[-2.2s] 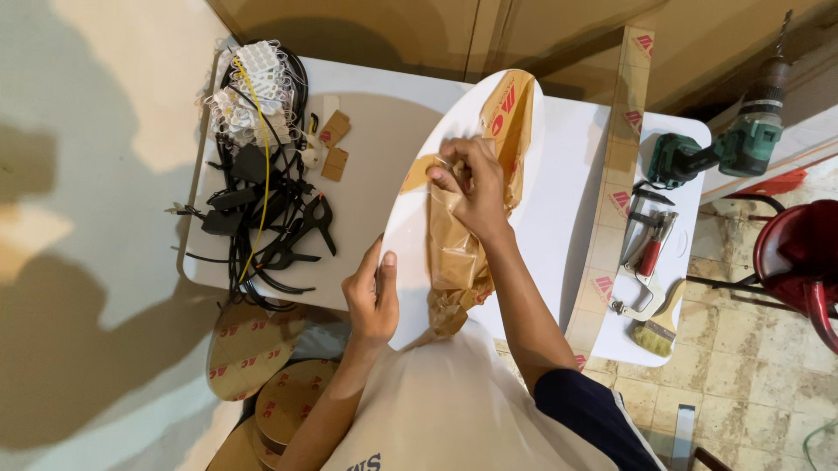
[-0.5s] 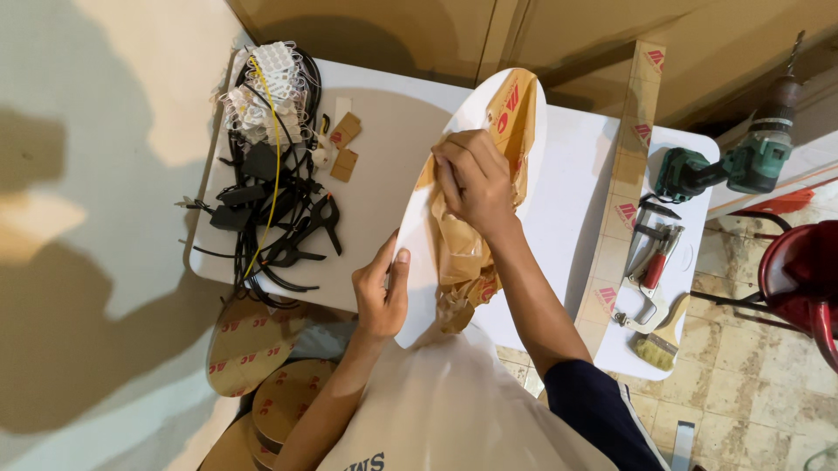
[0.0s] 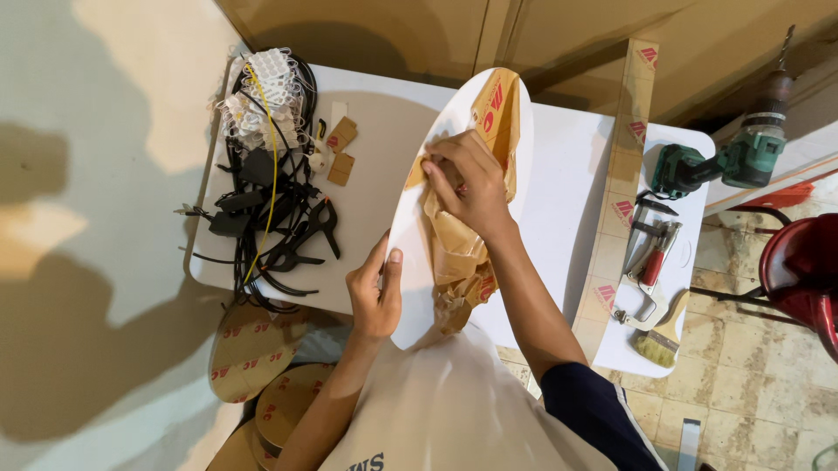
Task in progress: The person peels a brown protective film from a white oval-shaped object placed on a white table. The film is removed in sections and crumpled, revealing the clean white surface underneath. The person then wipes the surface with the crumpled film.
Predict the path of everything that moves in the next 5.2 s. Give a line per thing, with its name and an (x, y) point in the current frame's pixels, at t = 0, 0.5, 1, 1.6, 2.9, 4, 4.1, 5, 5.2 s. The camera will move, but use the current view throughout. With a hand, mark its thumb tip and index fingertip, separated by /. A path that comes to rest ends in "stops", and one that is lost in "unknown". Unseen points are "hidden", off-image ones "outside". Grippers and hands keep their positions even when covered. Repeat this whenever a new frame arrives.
white round acrylic disc: (458, 207) (460, 210) (458, 216) (470, 218) (460, 211) (443, 220) (444, 221) (443, 218) (445, 214)
brown protective paper film: (467, 209) (470, 210) (470, 218) (488, 212) (466, 212) (464, 235) (465, 236) (458, 247) (461, 244)
left hand: (392, 257)/(396, 231) (383, 252)/(395, 236) (400, 230)/(405, 238) (395, 222)/(398, 259) (404, 260)/(404, 273) (413, 162)/(393, 171) (407, 162)/(394, 169) (395, 172)/(381, 193) (387, 170)/(375, 196)
right hand: (425, 161)/(425, 151) (425, 174)/(425, 173) (439, 195)/(436, 199) (433, 241)/(467, 246) (459, 146)/(459, 139) (438, 174)/(454, 147) (420, 170)/(427, 144) (433, 214)/(445, 217) (415, 218)/(439, 208)

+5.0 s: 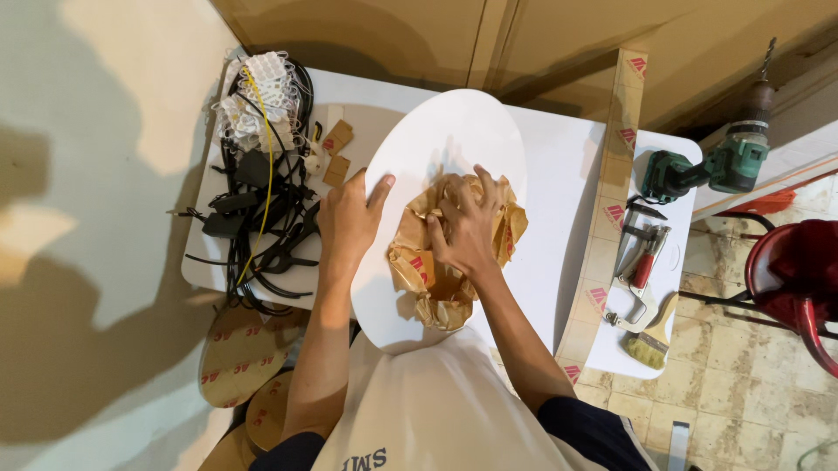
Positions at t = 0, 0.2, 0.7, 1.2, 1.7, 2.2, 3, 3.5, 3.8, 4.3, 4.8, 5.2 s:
white round acrylic disc: (439, 220) (440, 216) (442, 220) (444, 223) (439, 220) (435, 218) (425, 218) (425, 193) (420, 196) (424, 185) (412, 193) (406, 190)
brown protective paper film: (453, 249) (456, 246) (459, 249) (464, 253) (464, 245) (463, 243) (467, 222) (471, 211) (469, 210) (478, 200) (466, 203) (465, 204)
left hand: (391, 174)/(376, 195) (383, 172)/(371, 198) (378, 178)/(360, 203) (373, 178)/(358, 198) (368, 187)/(360, 201) (376, 232)/(355, 213) (357, 207)/(341, 194) (391, 197)/(354, 188) (375, 219)/(377, 221) (383, 217)/(387, 230) (366, 209)/(369, 217) (355, 196)/(350, 198)
right hand: (429, 216)/(440, 219) (410, 220)/(434, 210) (407, 214)/(417, 204) (417, 251)/(430, 252) (391, 263)/(389, 231) (389, 263)/(394, 256) (399, 282)/(433, 206) (424, 212)/(428, 192) (431, 187)/(429, 177) (476, 161)/(479, 158) (469, 173)/(481, 161) (407, 207)/(417, 184)

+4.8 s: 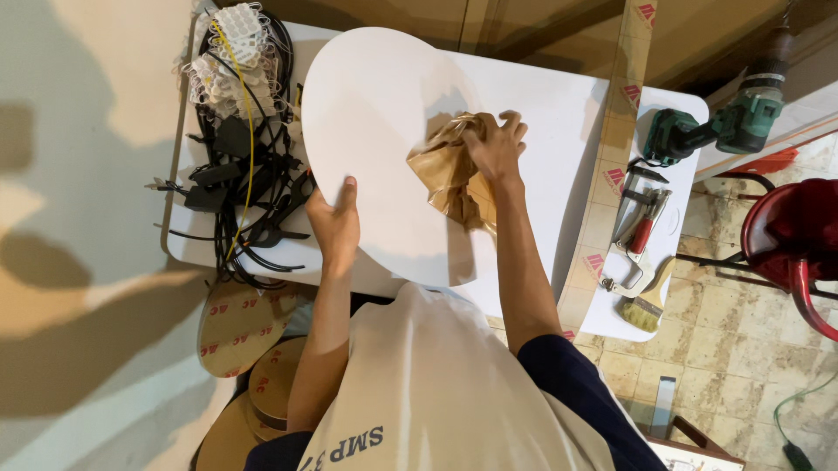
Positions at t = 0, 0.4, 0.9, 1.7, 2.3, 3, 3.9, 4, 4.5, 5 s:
white round acrylic disc: (403, 157) (397, 154) (388, 158) (393, 156) (389, 157) (388, 152) (391, 152) (394, 145) (397, 144) (405, 136)
brown protective paper film: (461, 167) (460, 169) (453, 175) (449, 187) (447, 183) (446, 180) (444, 193) (443, 190) stops
left hand: (354, 175)/(357, 184) (342, 161)/(337, 164) (359, 212)/(350, 205) (337, 178)/(325, 170) (330, 167)/(334, 172) (327, 162)/(332, 172) (323, 140)/(323, 150) (312, 132)/(317, 143) (372, 211)/(361, 221) (364, 185)/(377, 206)
right hand: (464, 135)/(476, 121) (398, 172)/(409, 147) (389, 152)/(402, 151) (432, 141)/(441, 152) (394, 182)/(410, 167) (395, 175)/(412, 182) (409, 233)/(405, 198) (409, 215)/(408, 193) (405, 172)/(419, 169) (391, 179)/(386, 175)

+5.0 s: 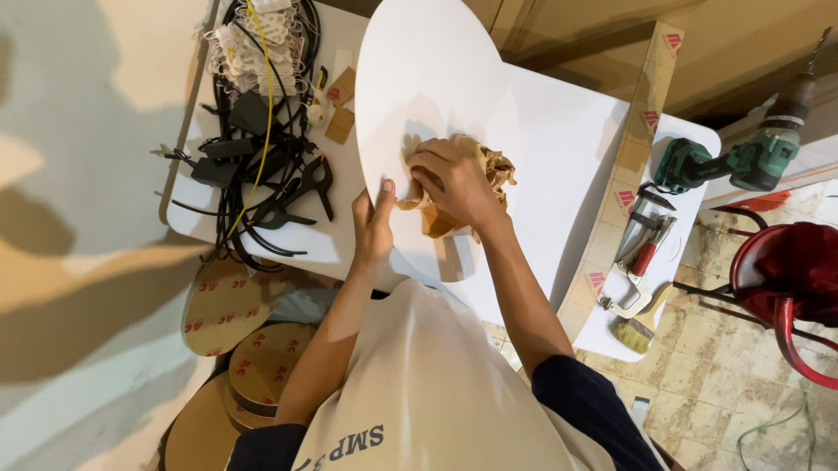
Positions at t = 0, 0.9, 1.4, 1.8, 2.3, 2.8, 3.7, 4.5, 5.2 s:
white round acrylic disc: (436, 133) (443, 123) (442, 128) (447, 134) (451, 140) (444, 145) (449, 140) (437, 135) (437, 161)
brown protective paper film: (461, 187) (453, 188) (451, 184) (457, 186) (464, 190) (467, 183) (459, 188) (477, 199) (507, 217)
left hand: (389, 179)/(398, 201) (384, 148)/(383, 180) (379, 135)/(373, 174) (376, 128)/(374, 160) (381, 123)/(378, 151) (368, 133)/(370, 156) (373, 137)/(378, 153) (365, 120)/(362, 133) (358, 147)/(357, 161)
right hand: (413, 175)/(409, 170) (419, 160)/(418, 153) (424, 158)/(423, 163) (394, 198)/(401, 186) (427, 177)/(425, 181) (406, 210)/(436, 198) (436, 201)/(448, 157) (482, 193)/(491, 177) (507, 206)/(521, 190)

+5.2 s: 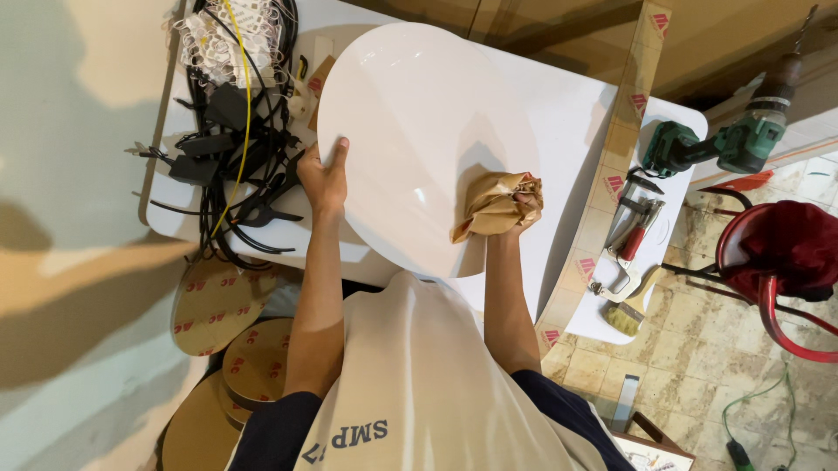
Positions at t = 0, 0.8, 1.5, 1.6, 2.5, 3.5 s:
white round acrylic disc: (428, 149) (420, 143) (427, 143) (427, 142) (448, 167) (448, 167)
brown protective paper film: (500, 204) (521, 214) (452, 269) (442, 274) (397, 211) (256, 68)
left hand: (345, 136)/(345, 150) (340, 160)/(339, 169) (351, 166)/(352, 177) (351, 167)/(353, 178) (348, 217)/(371, 189) (273, 53)/(256, 60)
right hand: (500, 193)/(515, 176) (545, 225)/(560, 216) (455, 295)/(436, 273) (454, 301)/(436, 280) (420, 189)/(419, 174) (506, 202)/(500, 164)

